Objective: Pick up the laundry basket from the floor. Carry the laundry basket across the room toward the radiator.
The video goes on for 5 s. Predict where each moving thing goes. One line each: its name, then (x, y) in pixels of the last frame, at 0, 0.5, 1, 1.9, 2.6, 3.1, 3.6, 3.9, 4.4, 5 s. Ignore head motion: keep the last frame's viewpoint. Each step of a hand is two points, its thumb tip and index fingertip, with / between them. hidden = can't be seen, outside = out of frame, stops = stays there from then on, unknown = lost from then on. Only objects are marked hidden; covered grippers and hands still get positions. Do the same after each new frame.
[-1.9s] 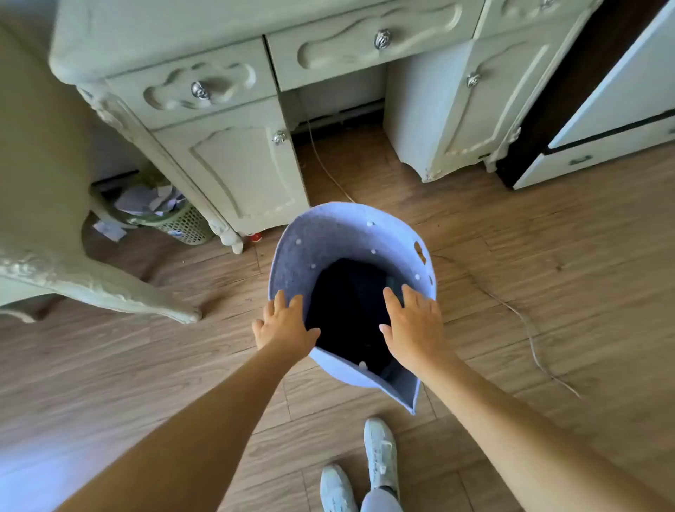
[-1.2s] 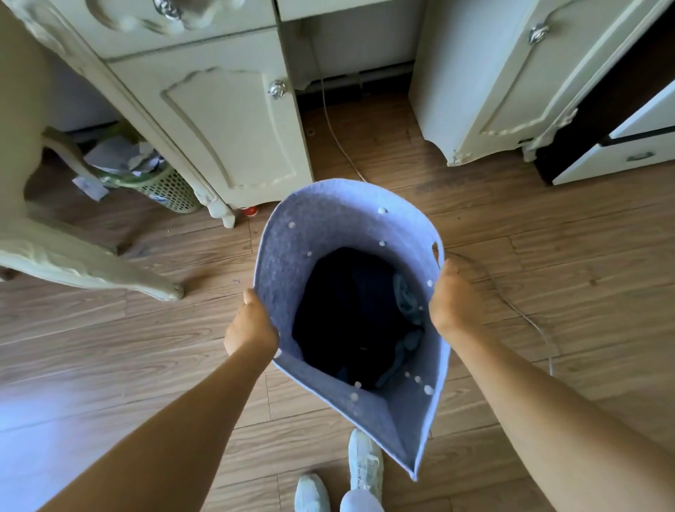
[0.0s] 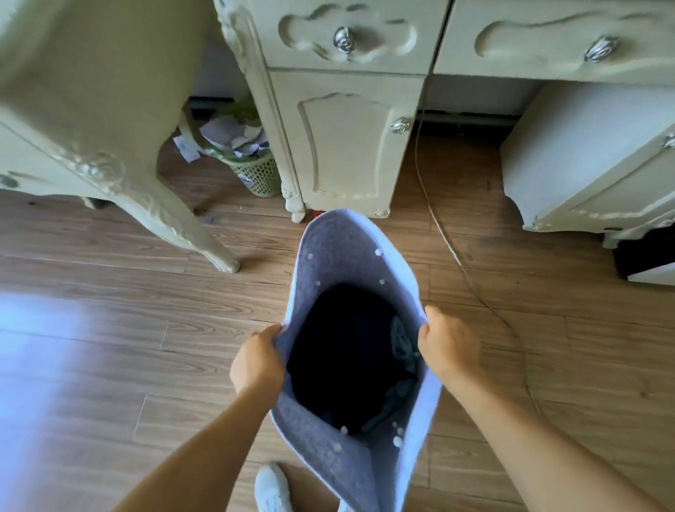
lavender felt laundry basket with dark clothes: (355, 354) (239, 371) (117, 406) outside outside outside outside outside outside outside
left hand: (273, 336)/(285, 325) (163, 384)/(178, 367) (30, 452)/(52, 420) outside outside outside outside outside outside outside
right hand: (430, 320)/(427, 315) (301, 318)/(302, 323) (180, 333)/(179, 331) outside outside outside outside outside outside outside

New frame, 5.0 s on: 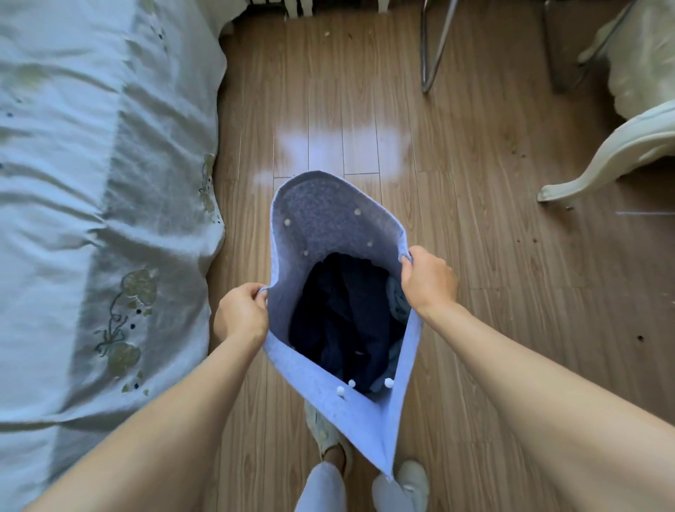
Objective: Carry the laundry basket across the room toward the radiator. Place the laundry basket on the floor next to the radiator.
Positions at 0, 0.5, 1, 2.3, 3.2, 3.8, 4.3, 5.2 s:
lavender felt laundry basket with dark clothes: (343, 315) (297, 226) (287, 141) (250, 7) outside outside outside outside
left hand: (258, 286)/(265, 287) (218, 206)/(227, 212) (211, 128)/(220, 136) outside/(192, 1) outside outside outside outside
right hand: (409, 254)/(411, 268) (365, 179)/(366, 190) (343, 94)/(344, 107) outside outside outside outside outside

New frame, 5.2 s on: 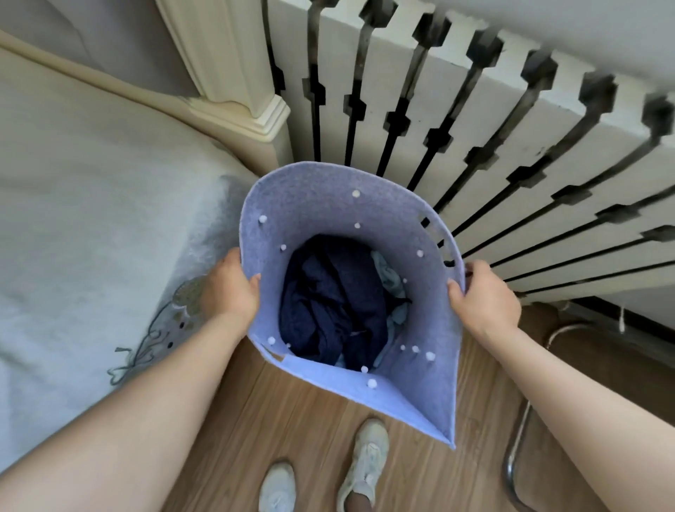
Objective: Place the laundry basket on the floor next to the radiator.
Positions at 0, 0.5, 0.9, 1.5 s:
left hand: (258, 272)/(246, 256) (262, 300)/(264, 279) (269, 323)/(269, 306) (256, 273)/(258, 245)
right hand: (452, 278)/(468, 272) (471, 264)/(471, 274) (469, 231)/(463, 239) (472, 261)/(474, 267)

